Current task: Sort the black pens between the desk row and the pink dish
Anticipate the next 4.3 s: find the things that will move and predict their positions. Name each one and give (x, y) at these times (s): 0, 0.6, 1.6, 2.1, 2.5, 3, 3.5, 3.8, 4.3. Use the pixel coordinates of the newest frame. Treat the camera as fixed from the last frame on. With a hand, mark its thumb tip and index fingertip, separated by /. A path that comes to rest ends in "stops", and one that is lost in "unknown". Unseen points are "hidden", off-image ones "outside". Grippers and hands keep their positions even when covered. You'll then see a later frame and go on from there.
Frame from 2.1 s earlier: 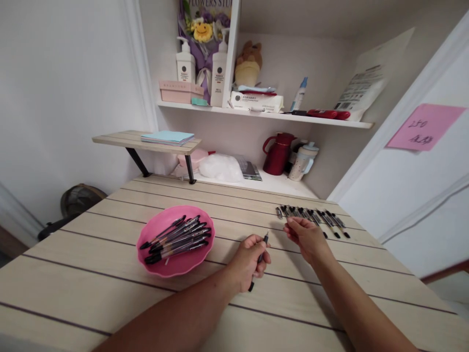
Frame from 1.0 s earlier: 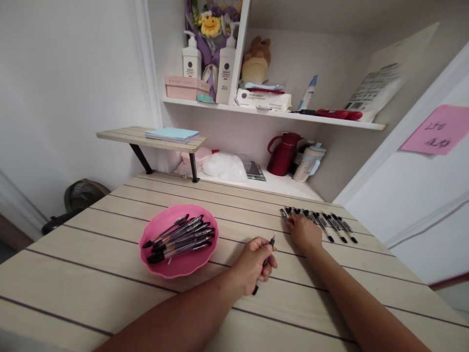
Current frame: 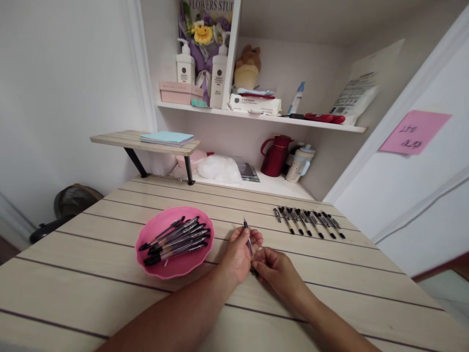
black pen: (250, 246) (279, 218) stops
clear pen cap with black clip: hidden hidden hidden hidden hidden hidden (281, 256) (286, 256) (293, 243)
left hand: (250, 229)/(247, 231) (254, 231)/(257, 232) (258, 234)/(261, 234) (273, 241)/(272, 237) (184, 234)/(189, 229) (184, 229)/(187, 227) (285, 263)/(280, 264) (291, 273)/(288, 262) (286, 274)/(290, 274)
right hand: (255, 262)/(258, 268) (281, 227)/(280, 229) (271, 252)/(270, 258) (264, 257)/(263, 259) (265, 260)/(264, 261) (262, 260)/(266, 268) (286, 243)/(271, 249) (290, 240)/(278, 247) (303, 234)/(292, 234)

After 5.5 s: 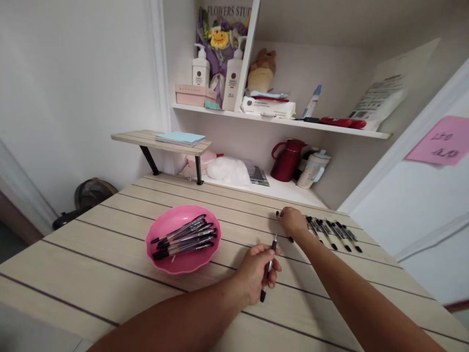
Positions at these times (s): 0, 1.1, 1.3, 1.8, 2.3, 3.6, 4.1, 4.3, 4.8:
right hand: (282, 218)/(281, 217) (278, 237)/(278, 248) (283, 236)/(274, 240) (282, 238)/(274, 246) (284, 241)/(277, 244) (293, 227)/(295, 226) (285, 228)/(286, 229) (284, 228)/(285, 228) (287, 233)/(287, 238)

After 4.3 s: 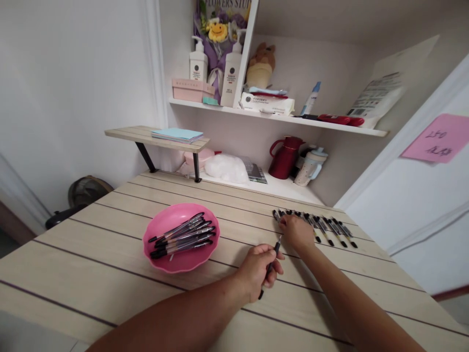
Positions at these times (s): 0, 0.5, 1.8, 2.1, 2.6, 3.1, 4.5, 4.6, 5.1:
black pen: (270, 269) (269, 264) (277, 219) stops
clear pen cap with black clip: hidden hidden hidden hidden hidden hidden (294, 232) (299, 229) (267, 210)
left hand: (277, 253)/(281, 258) (276, 248)/(279, 253) (263, 234)/(266, 234) (264, 235)/(266, 234) (269, 238)/(271, 227) (186, 235)/(181, 242) (273, 265)/(277, 259) (270, 261)/(274, 255) (268, 257)/(272, 252)
right hand: (282, 225)/(283, 225) (285, 230)/(286, 235) (279, 228)/(279, 230) (279, 229)/(280, 232) (269, 265)/(267, 268) (270, 266)/(267, 266) (299, 226)/(294, 225) (302, 223)/(297, 221) (268, 214)/(271, 214)

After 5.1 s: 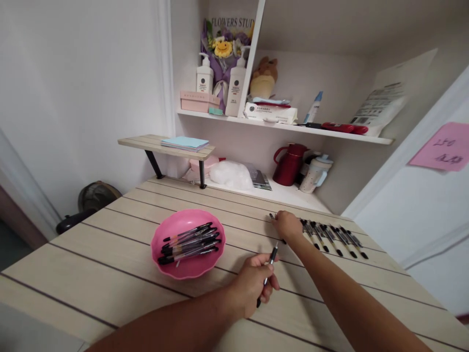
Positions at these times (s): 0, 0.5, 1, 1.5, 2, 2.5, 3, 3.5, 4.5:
left hand: (274, 266)/(278, 261) (275, 265)/(278, 261) (274, 264)/(277, 259) (273, 265)/(276, 259) (274, 259)/(272, 262) (271, 256)/(272, 262) (271, 255)/(274, 262) (273, 257)/(273, 264) (273, 260)/(276, 264)

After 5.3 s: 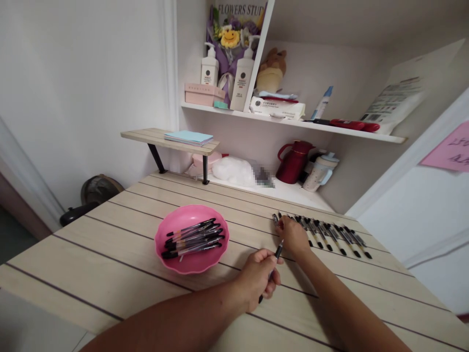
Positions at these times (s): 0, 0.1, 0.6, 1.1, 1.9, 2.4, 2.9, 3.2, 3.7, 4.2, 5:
black pen: (271, 271) (271, 272) (262, 251) (273, 224) stops
left hand: (276, 259)/(280, 263) (276, 258)/(280, 261) (264, 241)/(261, 241) (260, 237)/(263, 236) (264, 239)/(267, 240) (277, 250)/(277, 245) (233, 228)/(236, 219) (195, 230)/(197, 224) (197, 234)/(199, 231) (197, 234)/(199, 232) unknown
right hand: (280, 228)/(280, 228) (282, 230)/(283, 231) (267, 273)/(273, 281) (280, 238)/(278, 239) (279, 235)/(280, 239) (274, 274)/(273, 281) (276, 274)/(273, 279) (272, 269)/(274, 249) (270, 263)/(273, 245) (270, 259)/(273, 244) (271, 276)/(264, 267)

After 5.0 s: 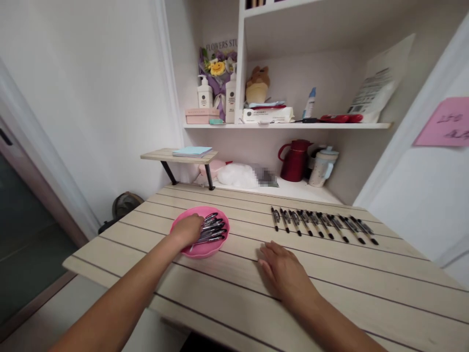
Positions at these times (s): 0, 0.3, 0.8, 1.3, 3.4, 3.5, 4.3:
black pen: hidden hidden (256, 257) (276, 268) (262, 251) (262, 251) (260, 255)
clear pen cap with black clip: hidden hidden (268, 238) (287, 247) (264, 212) stops
right hand: (262, 259)/(258, 253) (259, 268)/(254, 264) (275, 245)/(266, 247) (285, 240)/(283, 252) (271, 206)/(269, 206) (270, 204)/(269, 206) (262, 223)/(265, 231)

